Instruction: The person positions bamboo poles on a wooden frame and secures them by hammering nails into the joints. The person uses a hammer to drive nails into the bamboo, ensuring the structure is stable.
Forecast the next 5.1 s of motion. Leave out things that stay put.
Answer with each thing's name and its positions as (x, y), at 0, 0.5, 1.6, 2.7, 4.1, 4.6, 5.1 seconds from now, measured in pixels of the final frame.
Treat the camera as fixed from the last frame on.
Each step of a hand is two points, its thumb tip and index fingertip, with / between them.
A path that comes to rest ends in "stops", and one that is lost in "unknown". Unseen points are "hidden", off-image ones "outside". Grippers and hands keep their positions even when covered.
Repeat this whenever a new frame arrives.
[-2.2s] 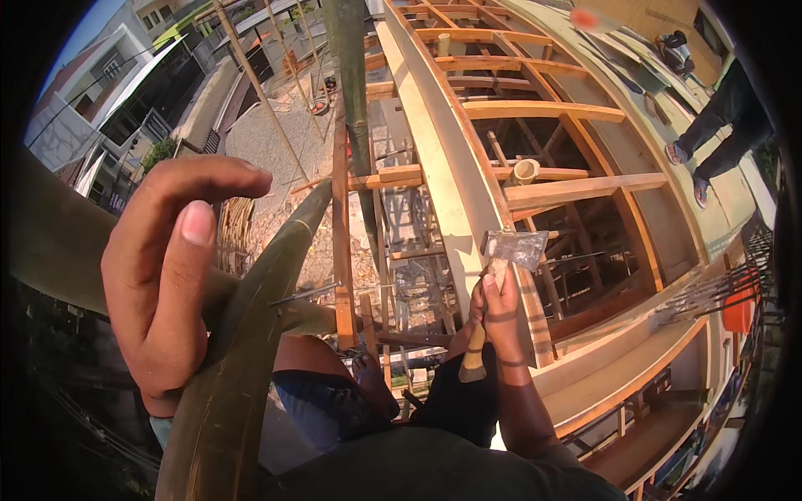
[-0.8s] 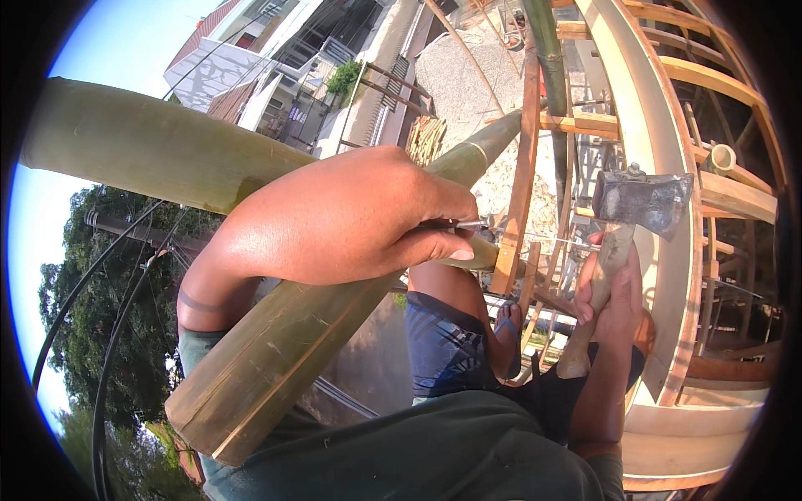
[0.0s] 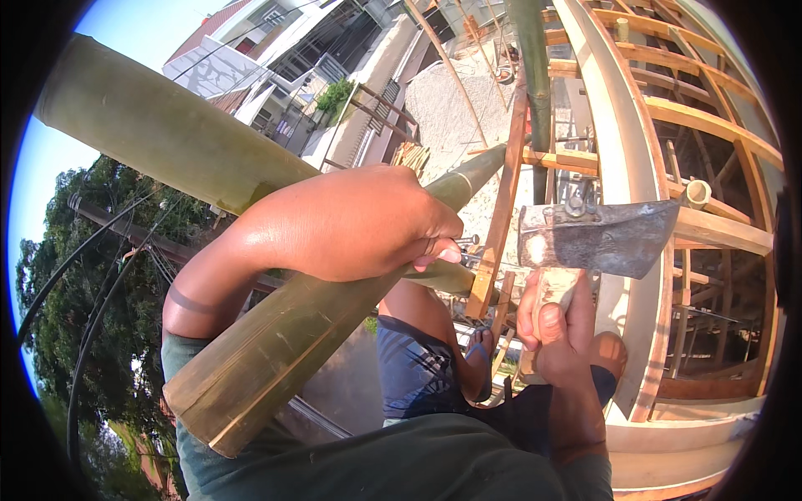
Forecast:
hatchet with wooden handle: (574, 261) (540, 267) (643, 269) (667, 290) (591, 258) (547, 251) (621, 254)
green bamboo pole with split end: (328, 307) (325, 300) (323, 305) (332, 301) (335, 291) (322, 302) (320, 304)
left hand: (431, 247)/(422, 252) (440, 245)/(432, 253) (442, 259)/(423, 254) (463, 251)/(407, 248) (456, 246)/(440, 233) (446, 245)/(425, 239) (441, 249)/(425, 242)
right hand: (553, 306)/(542, 272) (549, 308)/(555, 273) (627, 294)/(598, 253) (614, 306)/(588, 262) (605, 293)/(580, 255) (580, 285)/(561, 249) (588, 285)/(575, 246)

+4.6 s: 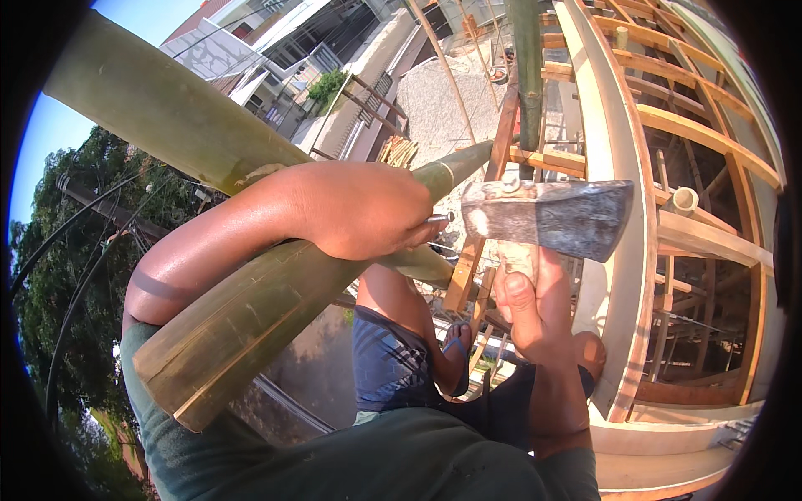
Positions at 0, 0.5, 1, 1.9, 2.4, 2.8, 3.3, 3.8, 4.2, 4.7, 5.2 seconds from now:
hatchet with wooden handle: (529, 243) (604, 250) (611, 255) (652, 263) (585, 249) (530, 238) (529, 232) (526, 230) (603, 247) (547, 240) (561, 241)
long steel nail: (439, 218) (442, 221) (434, 225) (464, 227) (469, 222) (445, 216) (451, 226) (451, 218) (458, 225) (435, 222) (438, 222)
green bamboo pole with split end: (301, 281) (300, 284) (293, 290) (318, 287) (327, 275) (309, 282) (318, 277) (312, 277) (316, 282) (295, 291) (308, 281)
left hand: (428, 232)/(407, 226) (423, 236)/(407, 229) (415, 234)/(399, 231) (432, 240)/(417, 235) (443, 238)/(429, 232) (431, 233)/(417, 230) (443, 236)/(428, 227) (433, 232)/(420, 226) (436, 233)/(424, 226) (418, 237)/(402, 233) (437, 237)/(425, 221)
right hand: (561, 278)/(544, 243) (569, 278)/(558, 240) (570, 280)/(548, 235) (573, 288)/(548, 254) (554, 280)/(548, 242) (651, 293)/(609, 241) (588, 284)/(564, 242) (571, 276)/(554, 240) (593, 275)/(572, 232) (507, 277)/(503, 246) (561, 273)/(534, 247)

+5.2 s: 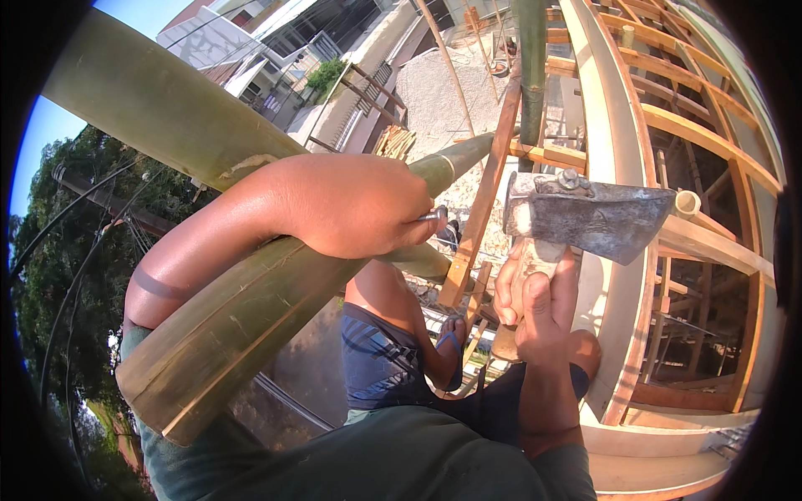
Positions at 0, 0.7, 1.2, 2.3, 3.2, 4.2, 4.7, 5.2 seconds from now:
hatchet with wooden handle: (561, 240) (559, 235) (516, 186) (566, 283) (534, 285) (534, 277) (522, 276) (492, 268)
long steel nail: (429, 217) (429, 215) (416, 223) (427, 220) (421, 222) (391, 223) stops
green bamboo pole with split end: (291, 281) (304, 292) (326, 276) (298, 261) (297, 261) (297, 269) (302, 259) (317, 259)
left hand: (428, 234)/(415, 216) (245, 455)/(120, 323) (250, 438)/(147, 321) (405, 243)/(403, 228) (401, 245)/(402, 227) (378, 183)/(427, 157) (133, 435)/(62, 379) (114, 399)/(188, 398)
right hand: (561, 276)/(531, 246) (546, 267)/(518, 240) (438, 221)/(449, 205) (515, 309)/(516, 270) (480, 306)/(482, 269) (489, 305)/(487, 266) (478, 311)/(481, 270) (455, 308)/(489, 261)

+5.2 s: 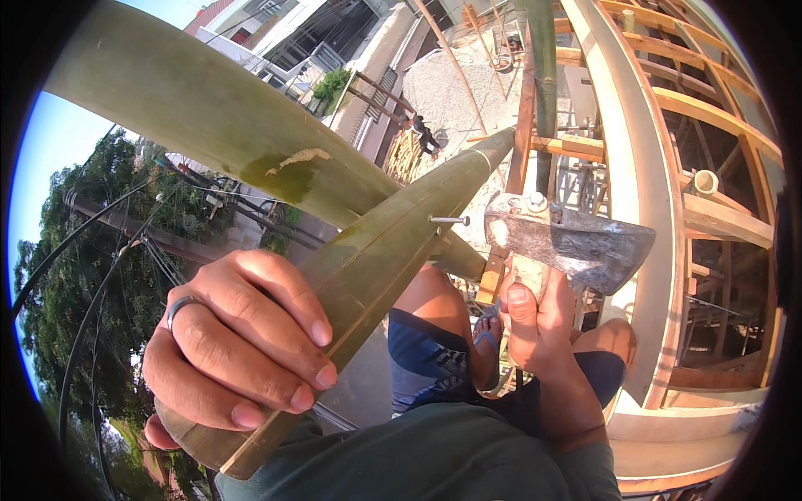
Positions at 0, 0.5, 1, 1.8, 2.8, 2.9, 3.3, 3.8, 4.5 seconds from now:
hatchet with wooden handle: (545, 261) (598, 275) (673, 337) (504, 245) (751, 228) (761, 224) (700, 283) (677, 307) (677, 321)
green bamboo pole with split end: (373, 263) (380, 260) (378, 262) (382, 266) (416, 222) stops
left hand: (157, 434)/(254, 426) (237, 406)/(254, 424) (225, 421)/(254, 428) (244, 414)/(255, 429) unknown
right hand: (515, 302)/(539, 255) (541, 306)/(539, 267) (638, 351)/(612, 283) (520, 291)/(518, 253) (736, 192)/(732, 205) (741, 201)/(734, 220) (686, 295)/(692, 291) (659, 317)/(680, 314) (654, 330)/(680, 323)

